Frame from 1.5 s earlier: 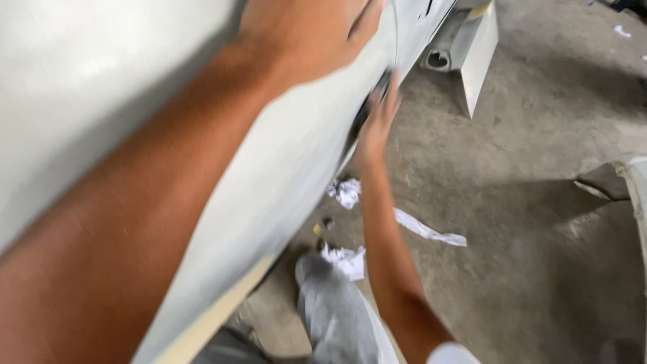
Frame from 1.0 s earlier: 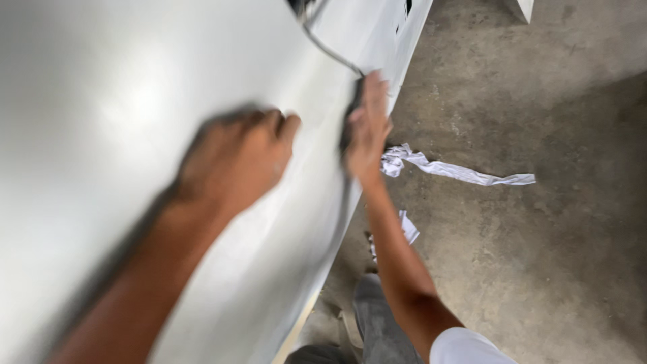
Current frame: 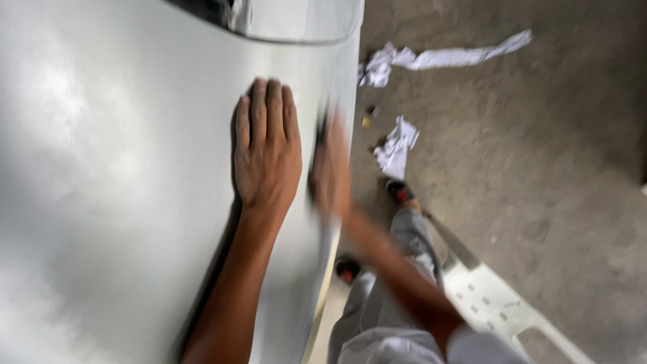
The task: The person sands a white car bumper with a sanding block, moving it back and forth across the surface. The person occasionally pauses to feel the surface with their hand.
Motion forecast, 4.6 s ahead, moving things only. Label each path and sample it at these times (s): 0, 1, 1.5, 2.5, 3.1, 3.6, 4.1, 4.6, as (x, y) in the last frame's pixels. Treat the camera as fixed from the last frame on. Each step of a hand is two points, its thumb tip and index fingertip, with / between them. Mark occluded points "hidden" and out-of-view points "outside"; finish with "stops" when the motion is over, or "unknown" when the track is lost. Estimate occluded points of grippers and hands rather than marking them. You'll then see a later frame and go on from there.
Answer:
dark sanding block: (319, 160) (326, 209) (331, 90) (318, 210) (328, 112) (327, 75) (312, 191) (312, 180)
left hand: (287, 129)/(280, 92) (286, 142)/(282, 102) (277, 147)/(278, 116) (294, 129)/(291, 82) (292, 146)/(289, 99) (275, 148)/(284, 110) (281, 145)/(283, 102) (297, 137)/(291, 88)
right hand: (325, 133)/(333, 104) (327, 181)/(336, 151) (325, 113)/(338, 84) (319, 173)/(333, 140) (328, 125)/(334, 94) (325, 115)/(328, 78) (316, 175)/(318, 136) (318, 160)/(325, 124)

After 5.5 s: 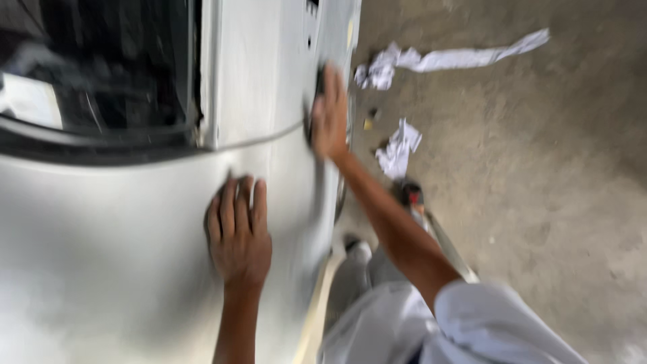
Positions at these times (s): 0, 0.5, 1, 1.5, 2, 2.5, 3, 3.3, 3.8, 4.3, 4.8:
dark sanding block: (318, 103) (313, 122) (289, 247) (311, 188) (331, 89) (310, 198) (303, 233) (307, 231) (302, 239) (300, 115) (292, 139)
left hand: (252, 211)/(255, 179) (250, 206)/(257, 176) (268, 201)/(255, 173) (280, 201)/(270, 166) (278, 196)/(272, 162) (278, 191)/(261, 155) (274, 189)/(258, 153) (274, 188)/(258, 153) (272, 187)/(256, 154) (275, 184)/(259, 152) (258, 195)/(242, 168)
right hand: (304, 132)/(320, 92) (305, 143)/(315, 106) (294, 199)/(298, 168) (307, 191)/(315, 152) (329, 114)/(341, 78) (317, 174)/(326, 137) (304, 201)/(316, 162) (309, 203)/(312, 173) (300, 214)/(305, 183) (304, 151)/(308, 121) (294, 155)/(300, 118)

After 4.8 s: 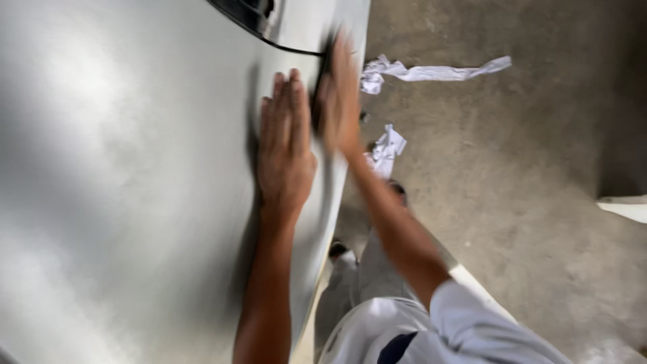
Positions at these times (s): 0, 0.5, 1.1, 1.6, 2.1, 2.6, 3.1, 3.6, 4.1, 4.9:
dark sanding block: (326, 83) (308, 216) hidden hidden hidden hidden (303, 175) (312, 149) (323, 10) (326, 25)
left hand: (297, 123)/(294, 80) (285, 128)/(277, 85) (335, 157)/(334, 128) (344, 90)/(339, 69) (354, 73)/(350, 43) (347, 75)/(341, 45) (270, 213)/(260, 191) (294, 212)/(283, 184) (290, 208)/(276, 179) (285, 219)/(264, 189)
right hand: (326, 99)/(335, 62) (311, 162)/(314, 128) (314, 172)/(322, 139) (313, 102)/(319, 65) (318, 100)/(322, 65) (308, 89)/(313, 55) (305, 154)/(313, 116) (321, 116)/(325, 78) (324, 53)/(329, 10) (324, 63)/(328, 28)

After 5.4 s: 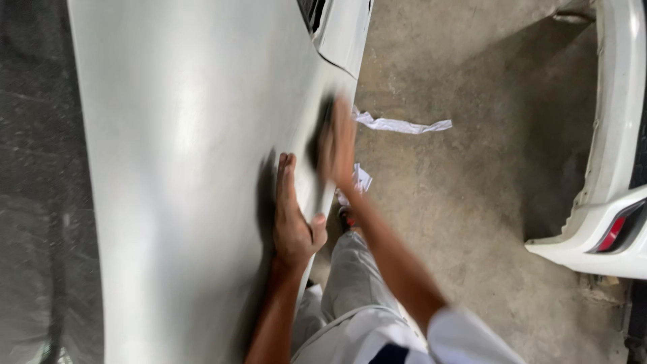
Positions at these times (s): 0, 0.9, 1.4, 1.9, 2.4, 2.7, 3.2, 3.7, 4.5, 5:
dark sanding block: (326, 133) (298, 214) (300, 148) (332, 65) (316, 128) (305, 119) (340, 123) (343, 118) (334, 110) (346, 113)
left hand: (319, 209)/(286, 166) (312, 209)/(280, 178) (308, 208)/(273, 175) (310, 203)/(275, 172) (310, 201)/(273, 173) (310, 202)/(273, 175) (306, 202)/(268, 174) (304, 200)/(268, 173) (312, 205)/(277, 177) (308, 211)/(275, 183)
right hand: (330, 125)/(340, 98) (285, 183)/(284, 154) (294, 169)/(302, 135) (312, 95)/(336, 59) (320, 135)/(324, 104) (316, 130)/(317, 99) (327, 121)/(333, 95) (327, 121)/(339, 101) (335, 133)/(337, 109) (341, 132)/(339, 113)

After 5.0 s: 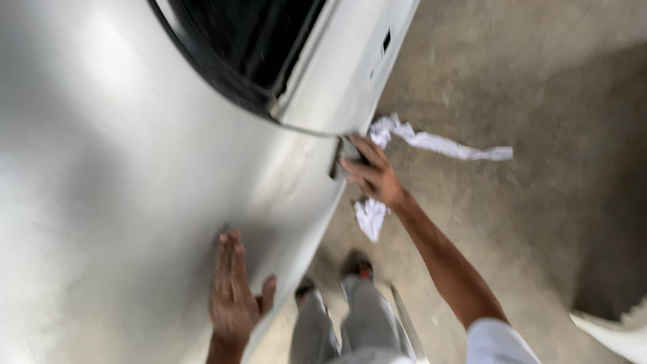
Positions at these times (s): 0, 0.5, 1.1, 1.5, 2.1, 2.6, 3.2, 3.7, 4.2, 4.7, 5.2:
dark sanding block: (348, 159) (332, 159) (353, 164) (314, 176) (313, 180) (345, 110) (259, 273) (283, 256) (321, 160) (349, 111) (310, 188)
left hand: (270, 274)/(235, 244) (272, 272)/(236, 243) (273, 273)/(237, 244) (272, 263)/(237, 234) (265, 268)/(234, 234) (262, 274)/(227, 231) (245, 309)/(223, 243) (241, 308)/(221, 243) (244, 306)/(221, 241) (205, 321)/(200, 243) (162, 332)/(194, 234)
right hand: (341, 176)/(336, 160) (339, 183)/(335, 165) (336, 188)/(337, 165) (311, 192)/(316, 171) (296, 186)/(305, 162) (312, 139)/(326, 116) (259, 247)/(267, 225) (272, 241)/(282, 218) (297, 187)/(311, 163) (321, 141)/(341, 121) (287, 208)/(298, 185)

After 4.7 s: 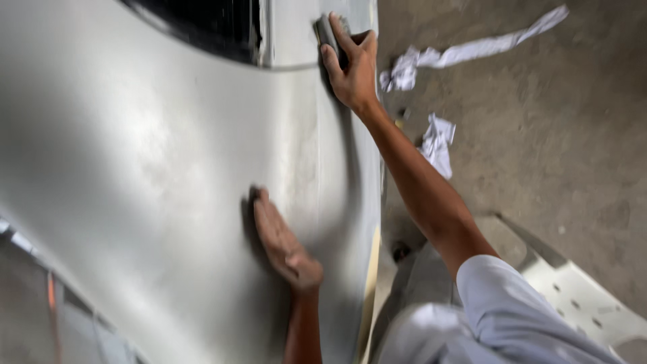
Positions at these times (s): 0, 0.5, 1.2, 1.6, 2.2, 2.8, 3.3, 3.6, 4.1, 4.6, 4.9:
dark sanding block: (333, 40) (333, 128) (329, 108) (341, 127) (347, 141) (356, 170) (335, 88) (334, 239) (348, 199) (324, 114) (325, 238)
left hand: (286, 260)/(256, 205) (251, 272)/(247, 198) (256, 272)/(249, 204) (258, 264)/(248, 205) (263, 263)/(246, 210) (264, 264)/(244, 212) (268, 254)/(246, 205) (272, 253)/(251, 201) (285, 242)/(261, 199) (287, 249)/(256, 213) (287, 252)/(253, 216)
right hand: (324, 85)/(331, 56) (323, 158)/(321, 132) (327, 155)/(324, 126) (332, 161)/(328, 137) (339, 161)/(336, 145) (354, 177)/(351, 155) (343, 125)/(339, 106) (339, 223)/(329, 204) (339, 191)/(349, 158) (324, 123)/(320, 91) (310, 225)/(298, 196)

